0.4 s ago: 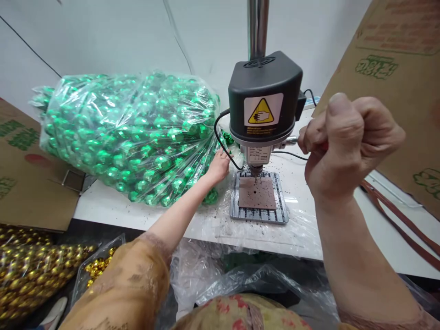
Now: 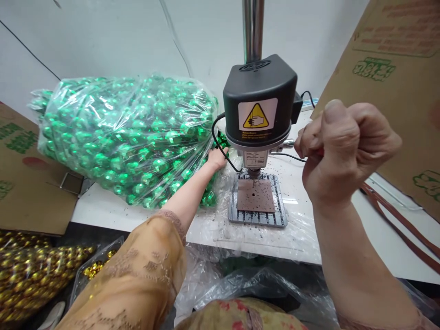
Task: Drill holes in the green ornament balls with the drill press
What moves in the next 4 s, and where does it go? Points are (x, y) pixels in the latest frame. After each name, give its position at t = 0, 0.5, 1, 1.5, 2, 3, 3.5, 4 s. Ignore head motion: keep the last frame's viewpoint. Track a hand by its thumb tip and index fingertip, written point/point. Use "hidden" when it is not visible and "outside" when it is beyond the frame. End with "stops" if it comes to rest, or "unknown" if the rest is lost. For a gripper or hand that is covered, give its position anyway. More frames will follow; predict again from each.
green ornament ball: hidden (207, 168) (245, 186) (254, 189) (254, 189) (254, 190) (248, 199) hidden
left hand: (231, 154)/(230, 149) (210, 169)/(206, 158) (248, 185)/(242, 179) (258, 193)/(251, 179) (259, 195)/(252, 180) (260, 194)/(253, 181) (255, 203)/(245, 192) (246, 272)/(251, 259)
right hand: (326, 109)/(326, 153) (325, 109)/(326, 155) (330, 112)/(315, 149) (331, 112)/(319, 149) (326, 133)/(329, 171) (305, 168)/(321, 194) (322, 97)/(336, 146) (327, 107)/(334, 151)

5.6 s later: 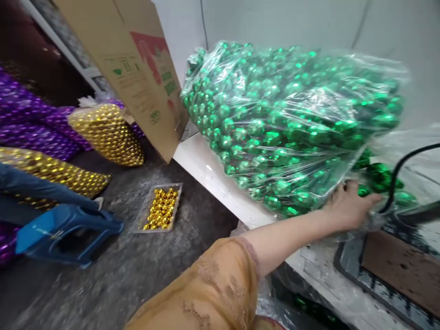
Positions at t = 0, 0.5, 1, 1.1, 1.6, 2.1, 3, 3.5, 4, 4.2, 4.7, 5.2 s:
green ornament ball: (360, 192) (361, 208) (362, 229) (379, 230) (400, 237) (402, 245) (410, 250) (416, 253) (415, 252) (415, 252) (410, 250) outside

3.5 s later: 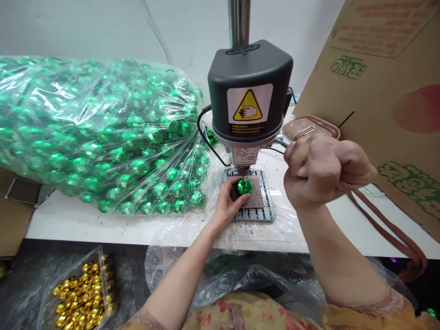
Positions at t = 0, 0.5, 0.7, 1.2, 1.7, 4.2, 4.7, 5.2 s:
drill press feed lever: (283, 142) (283, 146) (282, 147) (285, 143) (287, 145) (282, 137) (286, 138) (292, 135)
green ornament ball: (244, 187) (244, 187) (244, 187) (240, 188) (251, 265) hidden hidden hidden
green ornament ball: hidden hidden hidden hidden hidden (214, 155) (229, 182) (238, 186)
left hand: (250, 193)/(241, 179) (250, 194)/(242, 178) (250, 194)/(241, 178) (247, 193)/(238, 181) (253, 282)/(260, 272) (223, 155)/(216, 149) (232, 183)/(226, 173) (243, 192)/(235, 175)
right hand: (312, 142)/(320, 175) (297, 156)/(315, 185) (297, 159)/(315, 187) (317, 93)/(327, 140) (329, 81)/(326, 136) (314, 106)/(314, 144) (325, 95)/(320, 143) (324, 96)/(318, 144)

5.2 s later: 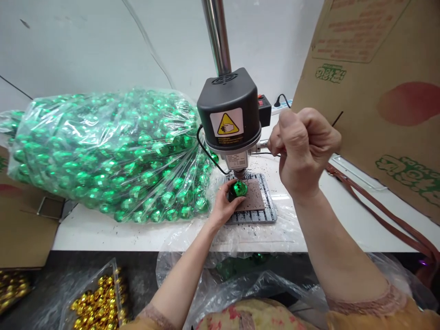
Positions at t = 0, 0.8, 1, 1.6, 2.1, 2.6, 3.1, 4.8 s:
green ornament ball: (239, 190) (244, 190) (244, 191) (245, 191) (245, 191) (244, 191) (252, 274) hidden
left hand: (245, 196)/(236, 180) (251, 196)/(241, 183) (251, 196)/(241, 183) (252, 196)/(241, 183) (252, 196)/(242, 183) (252, 195)/(241, 183) (255, 291)/(262, 280) (215, 178)/(213, 169)
right hand: (281, 115)/(289, 149) (279, 117)/(291, 154) (281, 131)/(295, 164) (279, 148)/(295, 176) (276, 160)/(293, 182) (279, 134)/(293, 167) (275, 106)/(299, 141) (280, 116)/(295, 152)

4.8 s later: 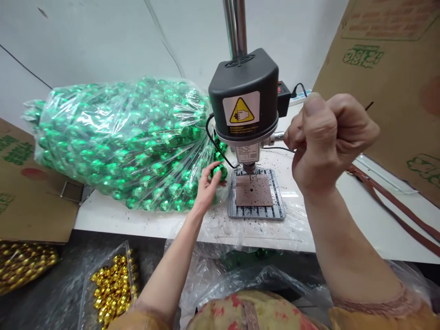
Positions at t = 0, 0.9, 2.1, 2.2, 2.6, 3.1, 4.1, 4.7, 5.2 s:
drill press feed lever: (281, 137) (285, 136) (282, 141) (283, 142) (283, 144) (282, 146) (280, 139) stops
green ornament ball: (219, 172) (246, 183) (252, 185) (253, 186) (252, 185) (251, 186) (252, 220) hidden hidden
left hand: (222, 171)/(220, 162) (251, 183)/(244, 174) (257, 191)/(250, 178) (257, 191)/(250, 178) (257, 191)/(250, 178) (257, 191)/(250, 178) (260, 234)/(256, 218) (243, 248)/(253, 246) (217, 179)/(221, 170)
right hand: (305, 99)/(316, 144) (310, 104)/(302, 141) (300, 137)/(314, 168) (298, 141)/(313, 172) (296, 152)/(312, 180) (291, 162)/(308, 185) (303, 76)/(318, 120) (303, 81)/(315, 124) (306, 87)/(314, 133)

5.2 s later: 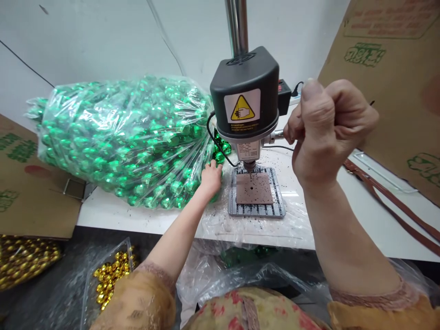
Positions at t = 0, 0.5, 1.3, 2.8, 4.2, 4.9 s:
green ornament ball: (217, 159) (223, 174) (247, 181) (252, 184) (248, 189) hidden
left hand: (217, 177)/(222, 169) (227, 177)/(223, 168) (249, 184)/(242, 172) (258, 190)/(250, 175) (254, 193)/(245, 180) (248, 267)/(261, 268)
right hand: (308, 84)/(315, 130) (309, 83)/(314, 133) (307, 86)/(315, 138) (302, 131)/(313, 166) (301, 74)/(319, 124) (303, 85)/(318, 129)

